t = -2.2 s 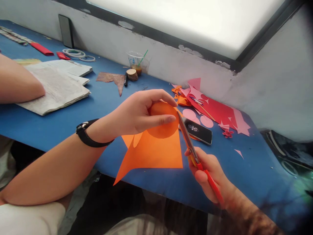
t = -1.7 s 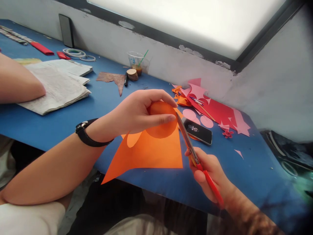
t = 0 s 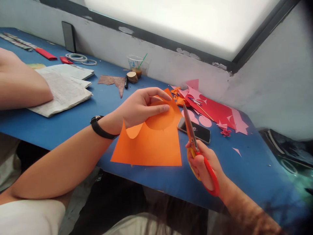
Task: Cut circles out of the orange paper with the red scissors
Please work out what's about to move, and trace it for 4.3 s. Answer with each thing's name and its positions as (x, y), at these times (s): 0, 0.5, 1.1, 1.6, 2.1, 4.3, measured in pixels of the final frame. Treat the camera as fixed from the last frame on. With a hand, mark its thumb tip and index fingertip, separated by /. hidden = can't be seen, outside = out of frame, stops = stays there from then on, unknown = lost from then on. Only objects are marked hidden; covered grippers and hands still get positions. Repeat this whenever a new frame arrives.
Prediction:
red-handled scissors: (195, 148) (193, 151) (192, 161) (190, 161) (188, 161) hidden
large orange paper sheet: (152, 144) (142, 145) stops
orange paper circle: (159, 115) (155, 128) (155, 121) (146, 123) (148, 120) (153, 129)
left hand: (175, 108)/(170, 105) (172, 131)/(170, 114) (167, 133)/(152, 120) (159, 138)/(147, 121) (165, 130)/(151, 116) (167, 129)/(160, 129)
right hand: (190, 153)/(185, 149) (187, 155)/(181, 152) (194, 172)/(179, 165) (204, 175)/(183, 174) (196, 179)/(184, 175) unknown

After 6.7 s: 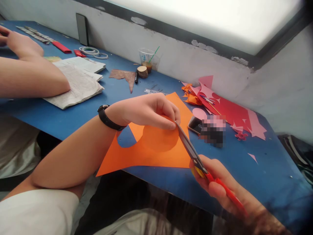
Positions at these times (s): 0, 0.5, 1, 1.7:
red-handled scissors: hidden (201, 167) (200, 167) (204, 160)

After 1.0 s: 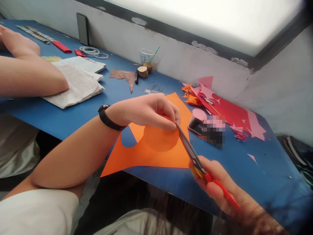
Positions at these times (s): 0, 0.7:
red-handled scissors: (200, 167) (204, 160)
right hand: (203, 189)/(188, 175) (202, 175)/(190, 163)

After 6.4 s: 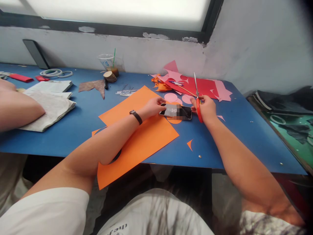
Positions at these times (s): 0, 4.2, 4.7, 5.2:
black smartphone with lit screen: (176, 112) (176, 103) (178, 117) (177, 113)
left hand: (168, 109)/(166, 104) (162, 100)/(165, 99) (172, 122)/(180, 113) (174, 127)/(177, 110)

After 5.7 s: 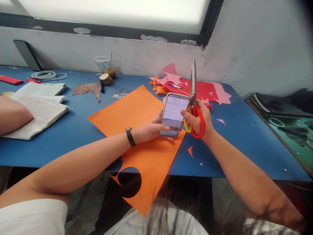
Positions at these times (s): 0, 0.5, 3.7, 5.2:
left hand: (173, 129)/(174, 106) (172, 129)/(177, 111) (172, 128)/(177, 115) (170, 128)/(178, 114)

